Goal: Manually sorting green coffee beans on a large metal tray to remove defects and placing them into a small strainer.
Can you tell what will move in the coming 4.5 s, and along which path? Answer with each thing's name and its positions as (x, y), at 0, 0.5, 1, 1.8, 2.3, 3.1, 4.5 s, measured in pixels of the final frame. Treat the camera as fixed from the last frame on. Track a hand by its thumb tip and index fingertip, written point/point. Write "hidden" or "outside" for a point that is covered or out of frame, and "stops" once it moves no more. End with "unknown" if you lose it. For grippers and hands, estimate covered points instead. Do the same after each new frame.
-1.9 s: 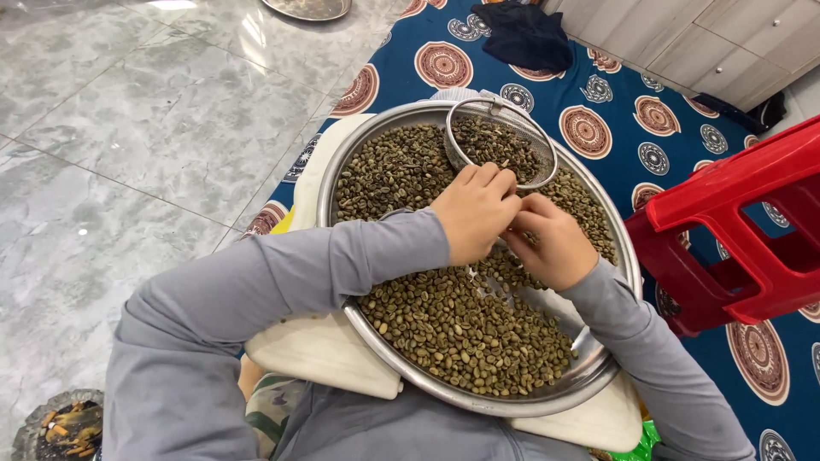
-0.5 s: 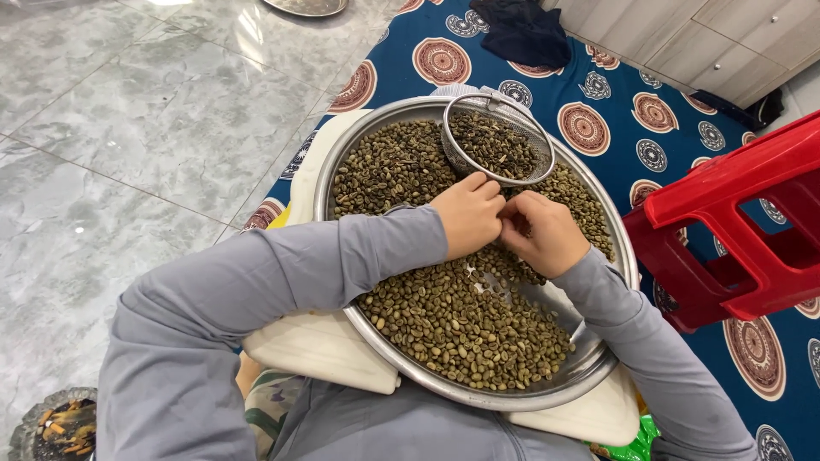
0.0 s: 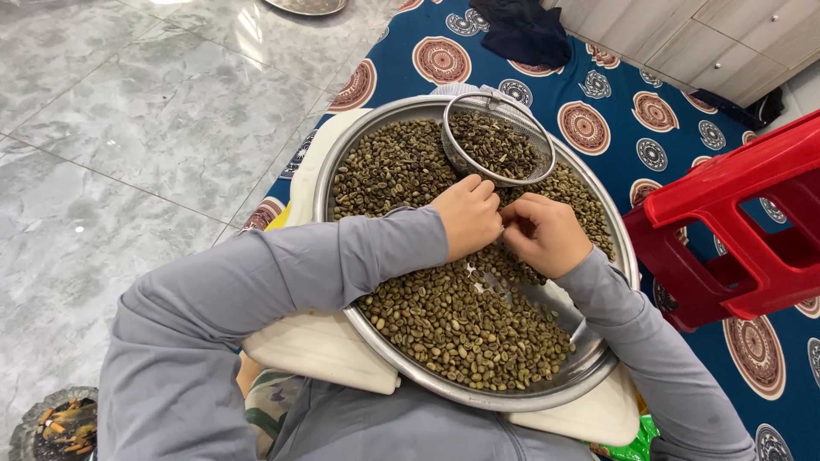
left hand: (494, 216)/(483, 216) (490, 215)/(480, 218) (495, 216)/(493, 216) (487, 234)/(487, 223) (493, 227)/(479, 222) (474, 222)/(468, 224) (528, 204)/(499, 213)
right hand: (512, 222)/(505, 224) (518, 224)/(509, 235) (510, 228)/(513, 236) (503, 230)/(513, 232) (501, 229)/(515, 234) (511, 230)/(505, 224) (503, 238)/(513, 246)

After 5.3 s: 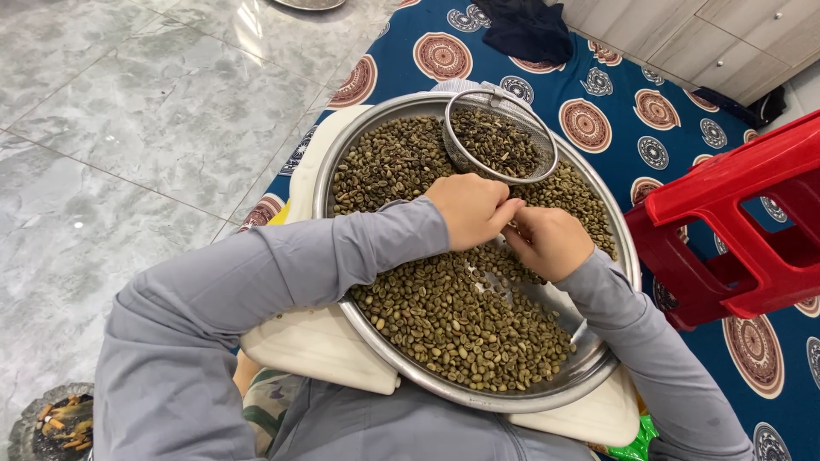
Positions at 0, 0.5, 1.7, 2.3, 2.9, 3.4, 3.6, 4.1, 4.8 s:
left hand: (516, 202)/(487, 217) (509, 205)/(486, 214) (485, 222)/(486, 220) (494, 204)/(488, 200) (498, 195)/(500, 211) (483, 230)/(477, 231) (483, 231)/(482, 229) (504, 191)/(499, 202) (492, 199)/(503, 217)
right hand: (507, 226)/(518, 232) (500, 232)/(513, 236) (510, 243)/(509, 239) (517, 240)/(515, 240) (524, 223)/(518, 222) (547, 211)/(535, 204) (535, 218)/(519, 216) (523, 228)/(505, 221) (521, 231)/(499, 220)

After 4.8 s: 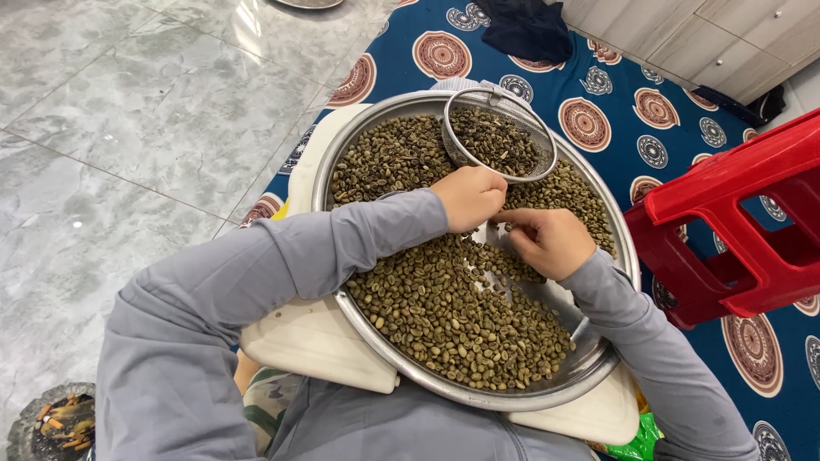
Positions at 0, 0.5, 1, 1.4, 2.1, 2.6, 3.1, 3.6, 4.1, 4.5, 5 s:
left hand: (491, 198)/(502, 216) (492, 203)/(492, 216) (492, 219)/(489, 218) (487, 228)/(494, 219) (502, 195)/(513, 211) (502, 197)/(504, 215) (502, 200)/(497, 218) stops
right hand: (520, 229)/(497, 219) (503, 229)/(501, 221) (519, 222)/(512, 219) (535, 206)/(528, 207) (510, 228)/(503, 222) (510, 228)/(509, 221) (508, 231)/(505, 226) (529, 228)/(515, 217) (524, 232)/(509, 224) (510, 238)/(503, 229) (540, 196)/(526, 193)

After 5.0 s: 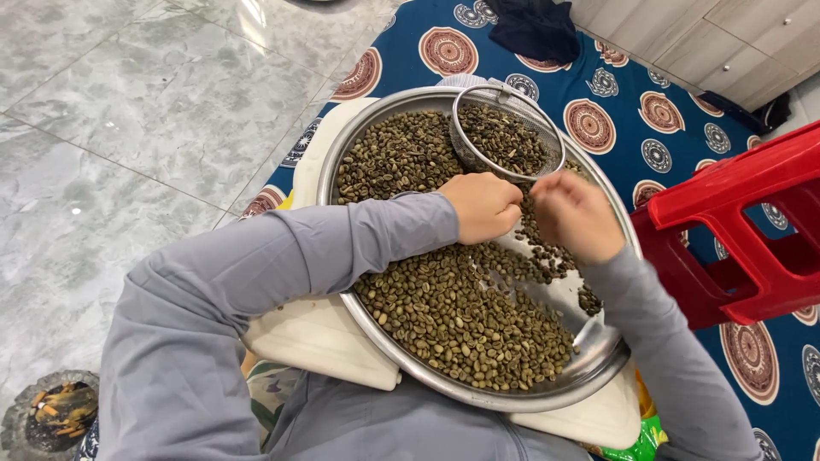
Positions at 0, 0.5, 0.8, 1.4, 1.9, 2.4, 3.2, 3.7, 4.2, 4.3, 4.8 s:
left hand: (511, 203)/(510, 217) (507, 194)/(502, 207) (524, 105)/(530, 108) (539, 107)/(535, 99) (529, 159)/(523, 154) (522, 199)/(520, 190) (521, 207)/(521, 196) (525, 206)/(526, 191) (500, 147)/(502, 137) (500, 147)/(501, 136) (510, 220)/(522, 215)
right hand: (546, 195)/(532, 193) (529, 110)/(522, 77) (557, 150)/(556, 134) (522, 224)/(517, 208) (534, 219)/(530, 219) (529, 233)/(526, 229) (532, 211)/(533, 210) (532, 210)/(524, 214) (542, 215)/(539, 209) (537, 228)/(533, 221) (542, 236)/(540, 229)

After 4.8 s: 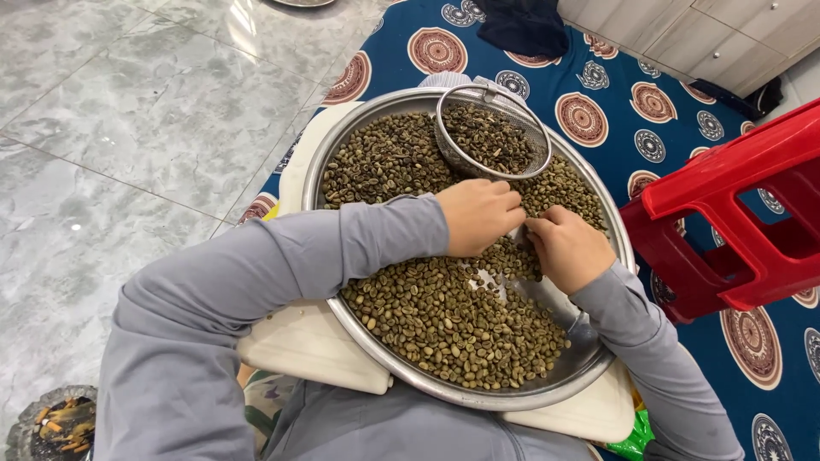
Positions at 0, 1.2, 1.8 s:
left hand: (501, 219)/(513, 213) (485, 227)/(502, 205) (500, 143)/(512, 136)
right hand: (534, 234)/(532, 226) (533, 160)/(531, 156) (537, 162)/(532, 160)

